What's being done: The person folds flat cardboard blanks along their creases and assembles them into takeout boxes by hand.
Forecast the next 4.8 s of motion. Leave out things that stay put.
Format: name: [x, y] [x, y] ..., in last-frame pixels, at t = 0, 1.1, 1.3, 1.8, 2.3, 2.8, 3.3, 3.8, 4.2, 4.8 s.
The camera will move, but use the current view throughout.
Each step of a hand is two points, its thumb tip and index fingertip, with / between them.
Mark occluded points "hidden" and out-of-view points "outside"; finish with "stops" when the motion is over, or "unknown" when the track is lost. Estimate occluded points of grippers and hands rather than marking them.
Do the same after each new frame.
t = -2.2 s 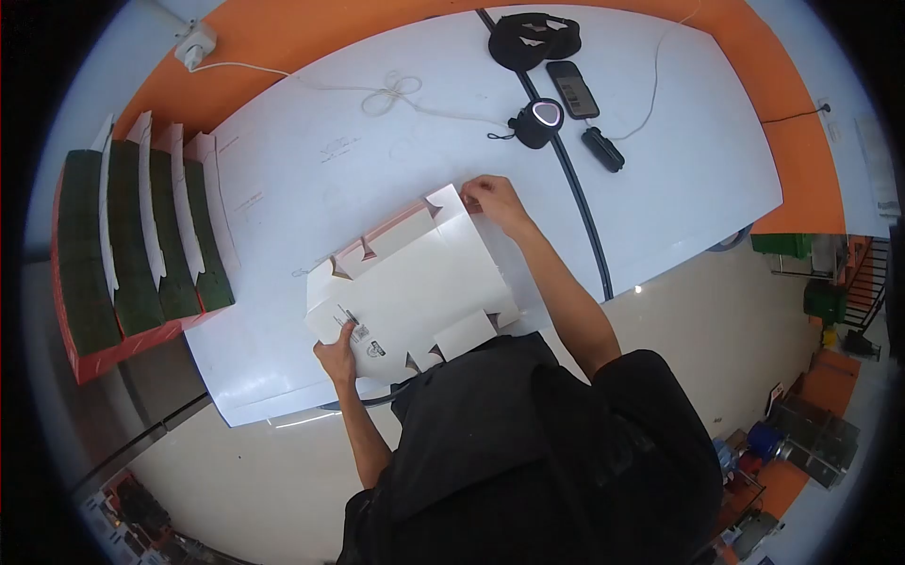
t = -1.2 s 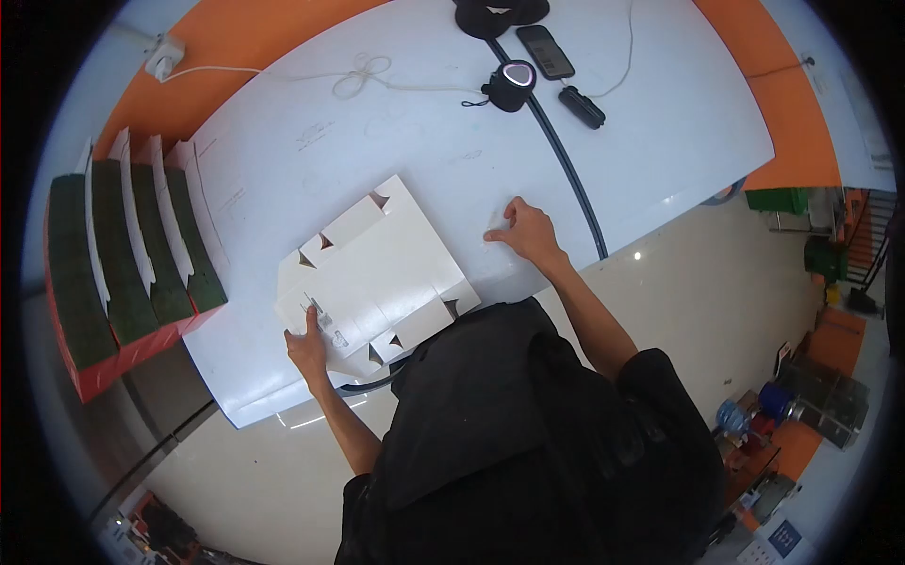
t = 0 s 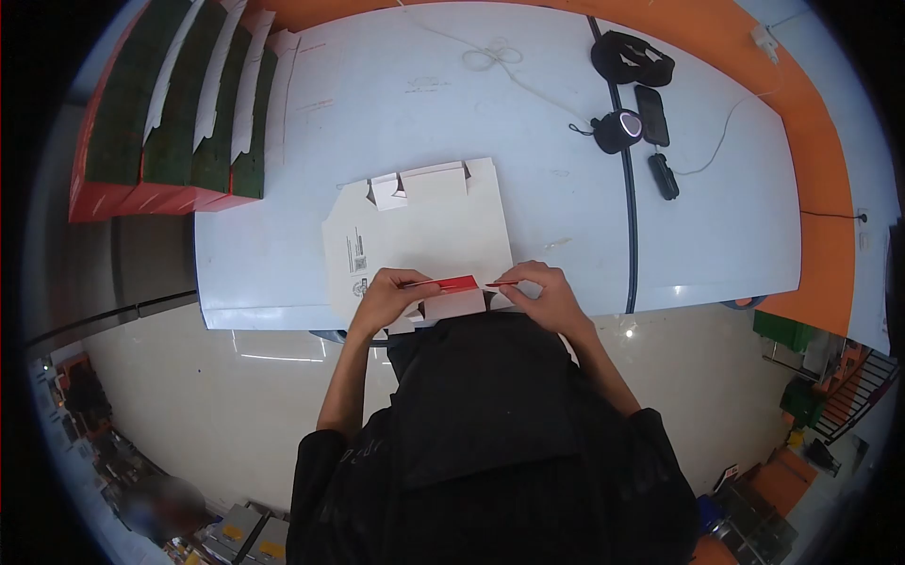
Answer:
red and white takeout box: [420, 243] [397, 235] [390, 227] [406, 214] [425, 229] [434, 231] [437, 288] [494, 168] [464, 205] [463, 234]
left hand: [434, 286]/[436, 287] [438, 356]/[440, 345] [370, 306]/[344, 277] [390, 256]/[365, 220] [413, 250]/[406, 230] [447, 269]/[441, 245] [406, 362]/[350, 240] [455, 265]/[414, 210] [409, 242]/[414, 231] [454, 269]/[451, 258]
right hand: [506, 288]/[502, 279] [487, 244]/[483, 231] [471, 253]/[468, 243] [473, 263]/[461, 252] [465, 260]/[454, 245] [466, 260]/[461, 248] [469, 310]/[454, 271] [430, 267]/[436, 170] [474, 273]/[455, 254] [486, 269]/[472, 241]

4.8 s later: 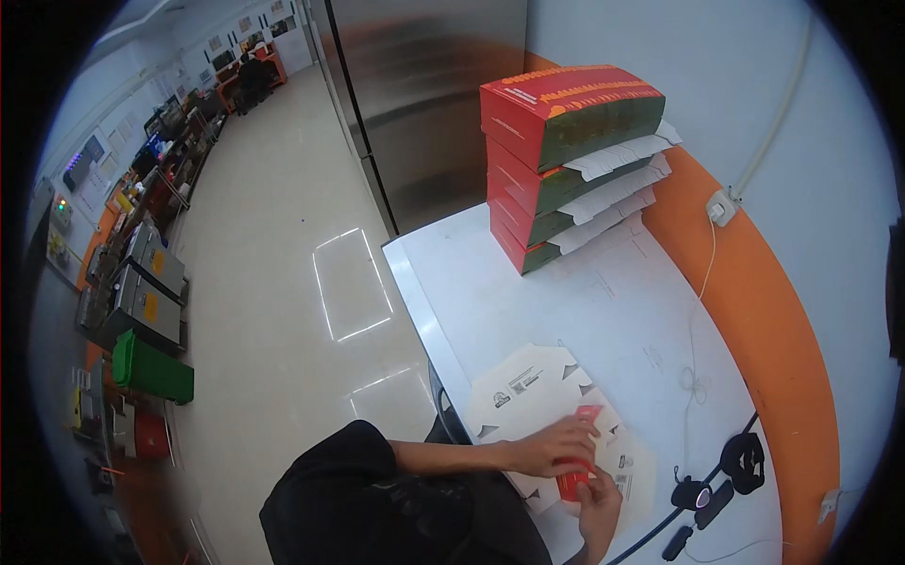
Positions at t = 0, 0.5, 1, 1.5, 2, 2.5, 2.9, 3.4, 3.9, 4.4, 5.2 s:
red and white takeout box: [597, 459] [597, 437] [606, 455] [603, 459] [597, 460] [591, 468] [569, 463] [615, 379] [631, 283] stops
red and white takeout box: hidden hidden hidden hidden hidden hidden hidden [596, 440] [596, 440] [550, 420] [606, 432]
left hand: [582, 469]/[591, 464] [578, 442]/[573, 437] [573, 462]/[570, 457] [594, 465]/[588, 462] [597, 460]/[593, 456] [594, 465]/[591, 464] [595, 467]/[595, 463] [634, 395]/[633, 391] [557, 434]/[588, 410] [513, 468]/[520, 464] [577, 446]/[578, 446]
right hand: [580, 485]/[591, 466] [639, 502]/[651, 507] [611, 476]/[624, 469] [620, 473]/[631, 472] [631, 468]/[643, 466] [630, 474]/[643, 472] [602, 476]/[613, 465] [615, 484]/[667, 466] [528, 502]/[574, 475] [537, 509]/[550, 495] [596, 482]/[609, 477]

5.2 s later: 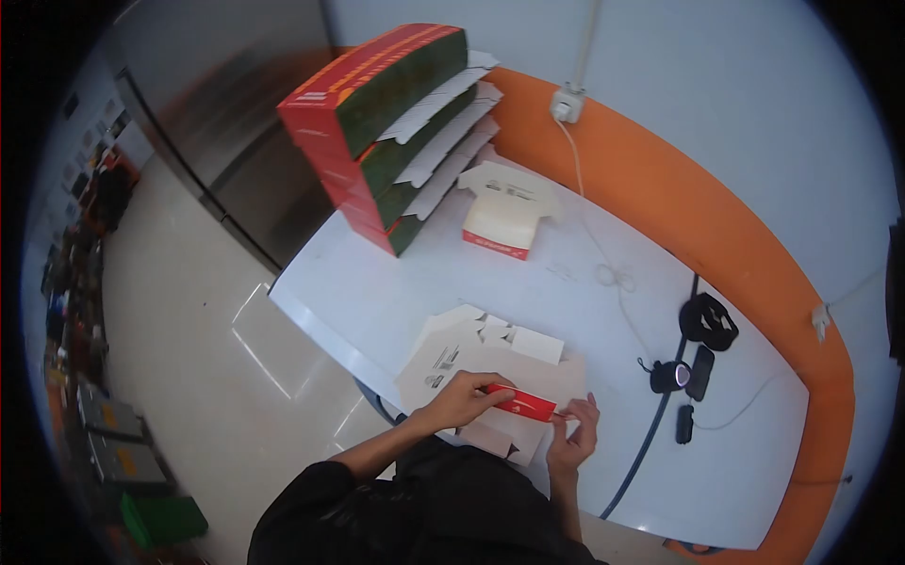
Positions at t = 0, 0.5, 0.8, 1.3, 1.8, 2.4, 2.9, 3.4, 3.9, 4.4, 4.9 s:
red and white takeout box: [495, 379] [541, 377] [558, 389] [549, 388] [541, 385] [570, 399] [571, 366] [533, 385] [549, 402] [523, 371] [511, 379]
left hand: [510, 393]/[513, 392] [525, 403]/[527, 393] [484, 397]/[494, 378] [523, 390]/[536, 367] [524, 401]/[538, 386] [541, 450]/[541, 378] [509, 380]/[507, 354] [512, 415]/[527, 395] [531, 417]/[540, 406] [492, 384]/[489, 381] [524, 383]/[510, 399]
right hand: [553, 416]/[562, 406] [531, 421]/[530, 403] [564, 412]/[564, 398] [540, 413]/[543, 397] [542, 413]/[544, 400] [630, 424]/[613, 386] [502, 427]/[513, 378] [527, 421]/[521, 411] [543, 428]/[548, 399] [570, 426]/[581, 400] [567, 393]/[577, 383]

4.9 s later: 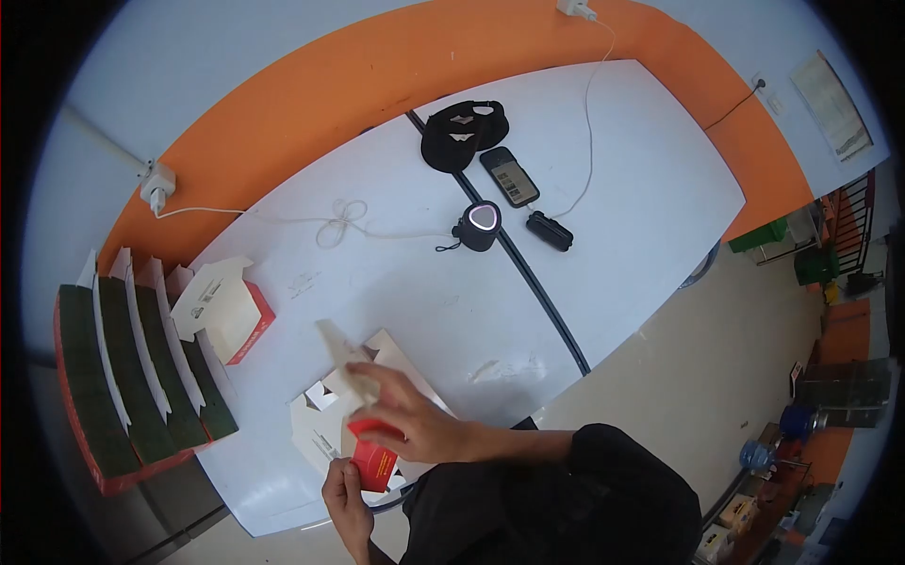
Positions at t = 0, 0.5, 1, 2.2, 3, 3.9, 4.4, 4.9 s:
red and white takeout box: [365, 424] [218, 388] [211, 312] stops
red and white takeout box: hidden [377, 392] [377, 392] [355, 447] [333, 465] [333, 474] [351, 468] [336, 458]
left hand: [348, 462]/[361, 475] [248, 428]/[253, 432] [385, 445]/[346, 393] [368, 459]/[371, 457] [364, 451]/[366, 445] [342, 465]/[324, 454] [389, 487]/[369, 467] [388, 466]/[331, 452]
right hand: [370, 444]/[363, 430] [368, 429]/[336, 399] [443, 413]/[442, 367] [441, 467]/[421, 439] [386, 444]/[365, 438] [389, 461]/[373, 448] [396, 464]/[384, 453] [368, 531]/[325, 463]

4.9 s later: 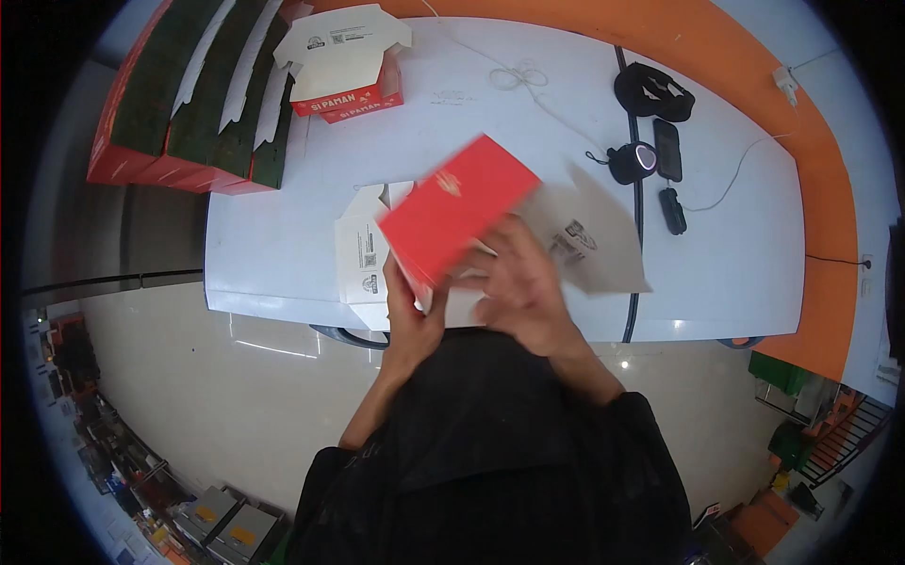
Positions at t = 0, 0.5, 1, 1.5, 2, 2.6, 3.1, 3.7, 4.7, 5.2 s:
red and white takeout box: [474, 219] [479, 213] [472, 245] [471, 243] [452, 235] [457, 219] [428, 212] [337, 52] stops
red and white takeout box: hidden hidden hidden hidden hidden hidden [432, 281] [432, 281] [434, 258] [412, 251]
left hand: [453, 288]/[407, 238] [409, 276]/[388, 225] [437, 260]/[431, 239] [438, 268]/[443, 259] [416, 245]/[419, 248] [434, 259]/[434, 257] [411, 229]/[410, 227] [400, 122]/[384, 87] [433, 295]/[434, 291] [428, 262]/[435, 259]
right hand: [459, 318]/[462, 213] [481, 276]/[468, 265] [473, 275]/[464, 253] [478, 277]/[464, 223] [475, 255]/[477, 217] [470, 237]/[468, 217] [458, 255]/[452, 216] [499, 279]/[517, 232] [512, 325]/[510, 297] [473, 262]/[473, 235]

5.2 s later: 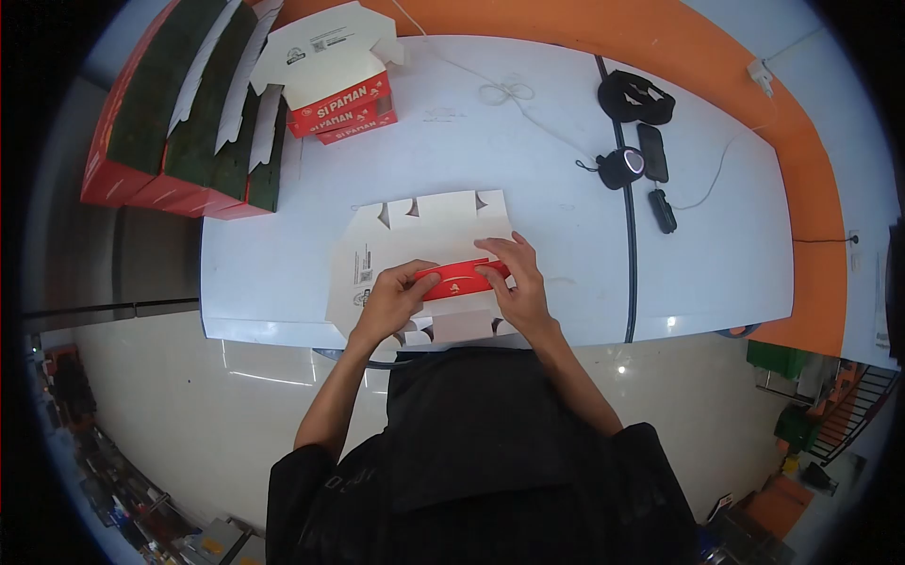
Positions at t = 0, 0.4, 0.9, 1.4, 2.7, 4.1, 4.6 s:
red and white takeout box: [427, 263] [398, 258] [339, 236] [315, 259] [342, 226] [363, 287] [342, 292]
left hand: [436, 276]/[442, 273] [441, 287]/[450, 285] [388, 363]/[395, 338] [357, 259]/[353, 233] [379, 285]/[360, 245] [391, 306]/[387, 292] [372, 291]/[375, 295]
right hand: [481, 273]/[480, 246] [461, 298]/[445, 264] [470, 269]/[468, 263] [410, 284]/[403, 269] [328, 332]/[314, 246] [414, 311]/[398, 278] [420, 290]/[419, 264]

